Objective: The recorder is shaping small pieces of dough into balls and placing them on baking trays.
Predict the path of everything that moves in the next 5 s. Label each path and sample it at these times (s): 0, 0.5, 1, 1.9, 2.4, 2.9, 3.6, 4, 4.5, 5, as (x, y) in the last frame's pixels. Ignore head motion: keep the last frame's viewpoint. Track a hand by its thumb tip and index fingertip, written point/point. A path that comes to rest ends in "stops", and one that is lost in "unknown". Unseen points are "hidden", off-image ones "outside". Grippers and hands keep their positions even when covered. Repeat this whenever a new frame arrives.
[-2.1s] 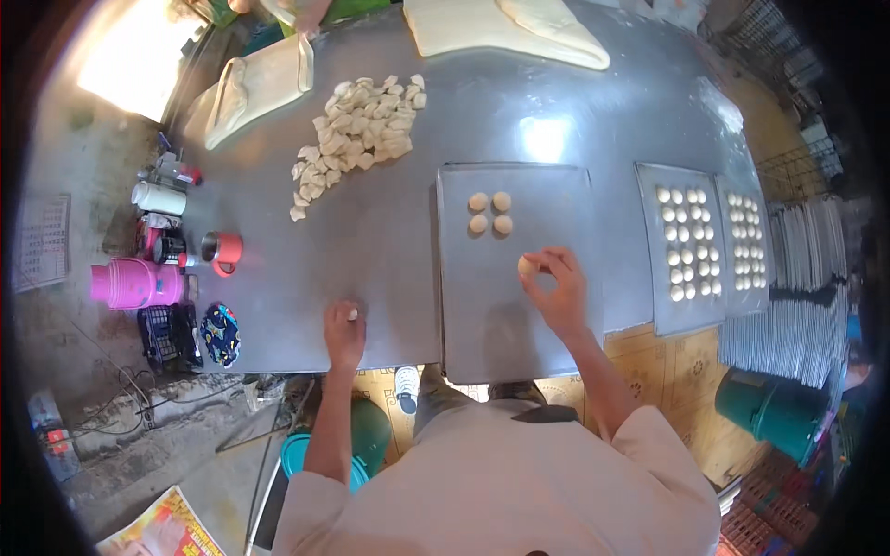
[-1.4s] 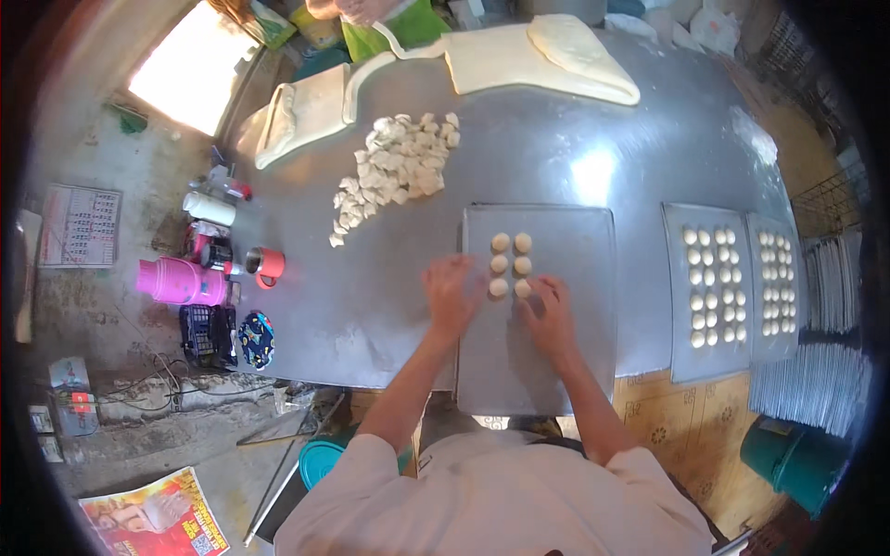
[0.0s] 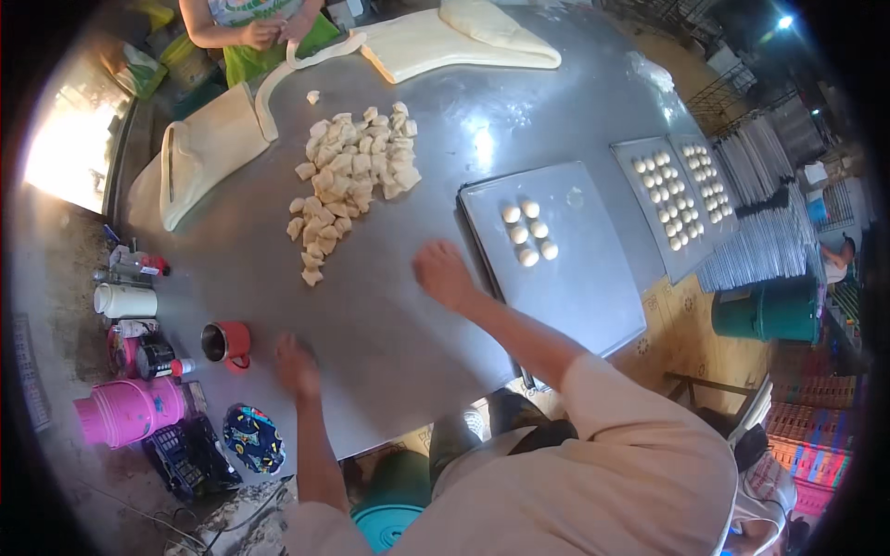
small dough ball: hidden hidden hidden hidden (330, 309) hidden hidden hidden (336, 359) (552, 302)
left hand: (330, 352)/(327, 354) (334, 364)/(334, 359) (360, 377)/(357, 373) (550, 289)/(547, 277) (339, 309)/(332, 311) (322, 390)/(318, 384) (341, 357)/(339, 347) (349, 366)/(346, 362) (363, 366)/(344, 354) (555, 318)/(553, 304)
right hand: (425, 286)/(428, 279) (431, 329)/(428, 319) (435, 346)/(429, 335) (569, 283)/(566, 269) (467, 294)/(466, 284) (416, 306)/(417, 301) (412, 314)/(409, 310) (415, 328)/(414, 324) (412, 335)/(416, 328) (579, 305)/(582, 290)

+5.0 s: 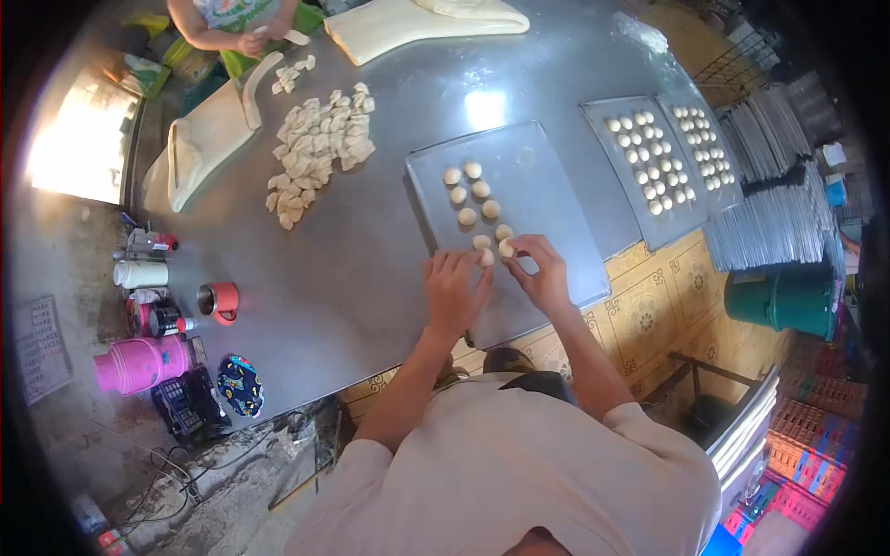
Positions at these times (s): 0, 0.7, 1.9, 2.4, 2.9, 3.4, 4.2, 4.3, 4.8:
small dough ball: hidden hidden hidden hidden hidden hidden (325, 319) (373, 303) (502, 283)
small dough ball: hidden hidden hidden hidden hidden hidden (415, 318) (441, 310) (521, 275)
left hand: (482, 274)/(478, 259) (295, 201)/(287, 197) (290, 317)/(289, 316) (306, 321)/(300, 319) (321, 323)/(319, 319) (330, 321)/(331, 317) (338, 326)/(327, 314) (383, 313)/(372, 301) (510, 277)/(501, 266)
right hand: (510, 262)/(512, 247) (494, 247)/(497, 240) (378, 274)/(380, 270) (368, 300)/(366, 295) (370, 312)/(367, 305) (367, 323)/(363, 317) (417, 325)/(414, 315) (443, 319)/(439, 306) (526, 271)/(528, 259)

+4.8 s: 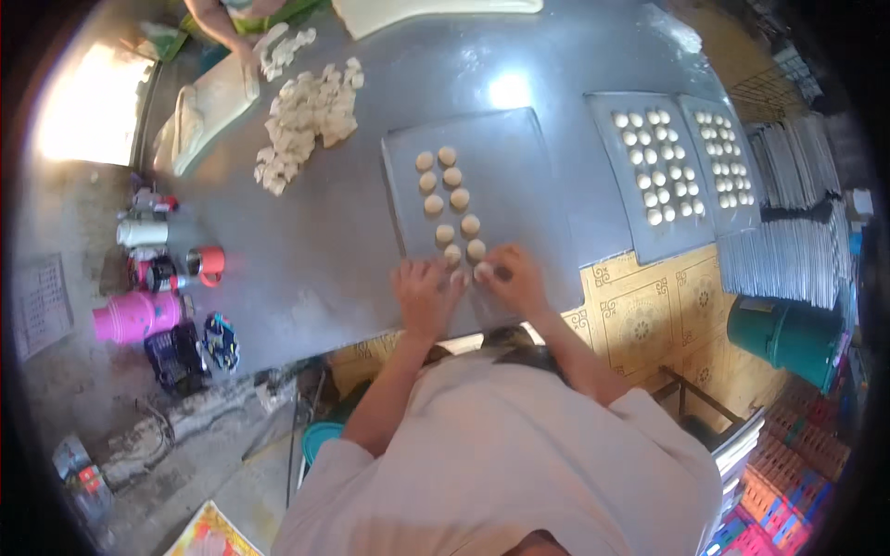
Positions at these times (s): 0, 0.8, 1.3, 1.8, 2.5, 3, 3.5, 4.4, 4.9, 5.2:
small dough ball: hidden hidden (301, 277) hidden hidden hidden hidden (326, 246) (482, 133) (480, 143)
small dough ball: hidden hidden (319, 208) hidden hidden hidden hidden (517, 174) (505, 128) (505, 138)
left hand: (465, 274)/(455, 260) (278, 198)/(282, 201) (299, 268)/(301, 279) (268, 283)/(266, 282) (294, 291)/(290, 289) (307, 296)/(305, 290) (305, 288)/(297, 284) (315, 247)/(304, 242) (489, 139)/(482, 127) (395, 128)/(384, 126)
right hand: (484, 268)/(488, 256) (459, 255)/(462, 246) (313, 216)/(311, 204) (324, 229)/(330, 222) (352, 270)/(352, 264) (339, 294)/(336, 287) (325, 306)/(320, 296) (515, 175)/(517, 161) (512, 135)/(510, 119) (521, 137)/(522, 120)

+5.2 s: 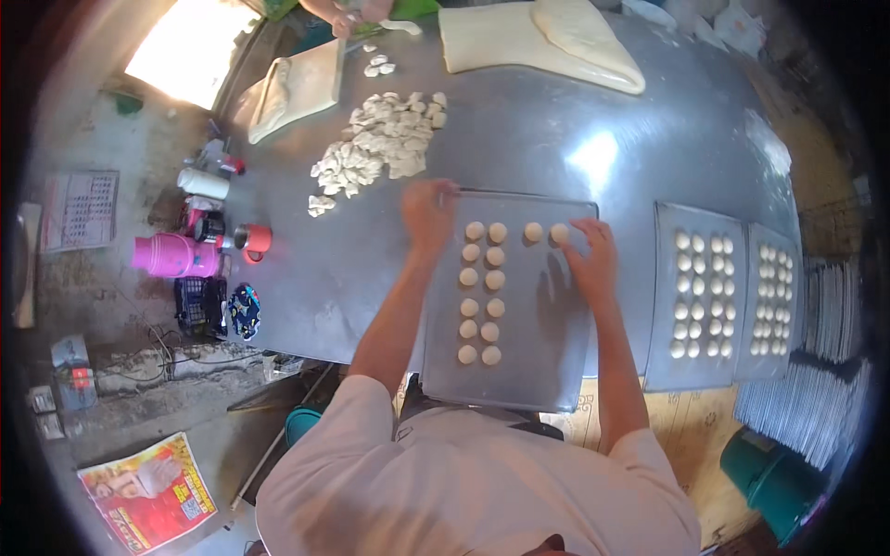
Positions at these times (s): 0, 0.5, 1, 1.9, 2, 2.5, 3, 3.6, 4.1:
small dough ball: hidden (378, 212) hidden hidden hidden hidden hidden hidden (312, 304)
left hand: (454, 193)/(445, 186) (363, 203)/(371, 207) (313, 308)/(310, 303) (306, 293)/(311, 294) (311, 294)/(314, 293) (329, 302)/(327, 292) (327, 301)/(325, 297) (322, 308)/(322, 302) (313, 300)/(306, 287)
right hand: (572, 242)/(579, 225) (496, 244)/(500, 235) (403, 211)/(406, 199) (362, 279)/(365, 272) (356, 286)/(357, 278) (353, 292)/(353, 285) (352, 297)/(349, 289) (363, 293)/(363, 285) (361, 289)/(361, 282)

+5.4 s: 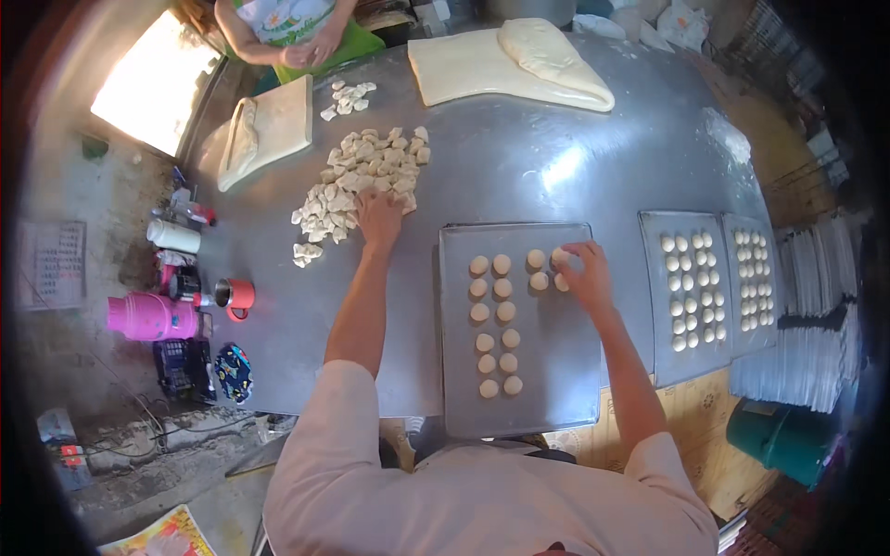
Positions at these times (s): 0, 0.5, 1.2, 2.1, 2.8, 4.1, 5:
small dough ball: hidden (351, 349) hidden hidden (311, 363) (541, 304) (541, 304)
small dough ball: hidden (390, 214) hidden hidden hidden (567, 303) (567, 303)
left hand: (395, 201)/(383, 196) (329, 339)/(329, 338) (298, 353)/(297, 352) (324, 354)/(325, 351) (313, 353)/(302, 342) (342, 260)/(343, 266) (295, 346)/(294, 343)
right hand: (561, 257)/(566, 248) (389, 230)/(391, 226) (367, 316)/(371, 312) (368, 356)/(363, 349) (356, 351)/(363, 345) (447, 306)/(452, 298) (382, 298)/(388, 292)

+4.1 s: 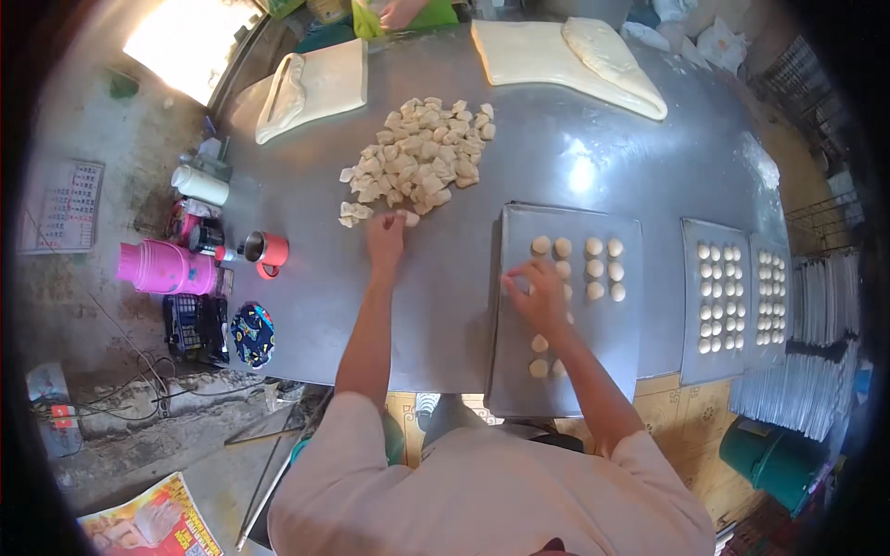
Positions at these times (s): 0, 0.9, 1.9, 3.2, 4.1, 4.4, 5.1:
small dough ball: (405, 218) hidden hidden (595, 317) stops
small dough piece: hidden hidden hidden hidden (395, 324) (344, 335) hidden
left hand: (398, 223)/(397, 230) (327, 310)/(327, 307) (367, 315)/(366, 310) (591, 331)/(593, 318) (408, 314)/(395, 327) (345, 334)/(343, 333) (335, 314)/(335, 312)
right hand: (513, 280)/(518, 272) (436, 267)/(442, 262) (421, 321)/(421, 313) (613, 331)/(622, 319) (457, 240)/(463, 230) (426, 220)/(434, 215) (417, 290)/(419, 289)

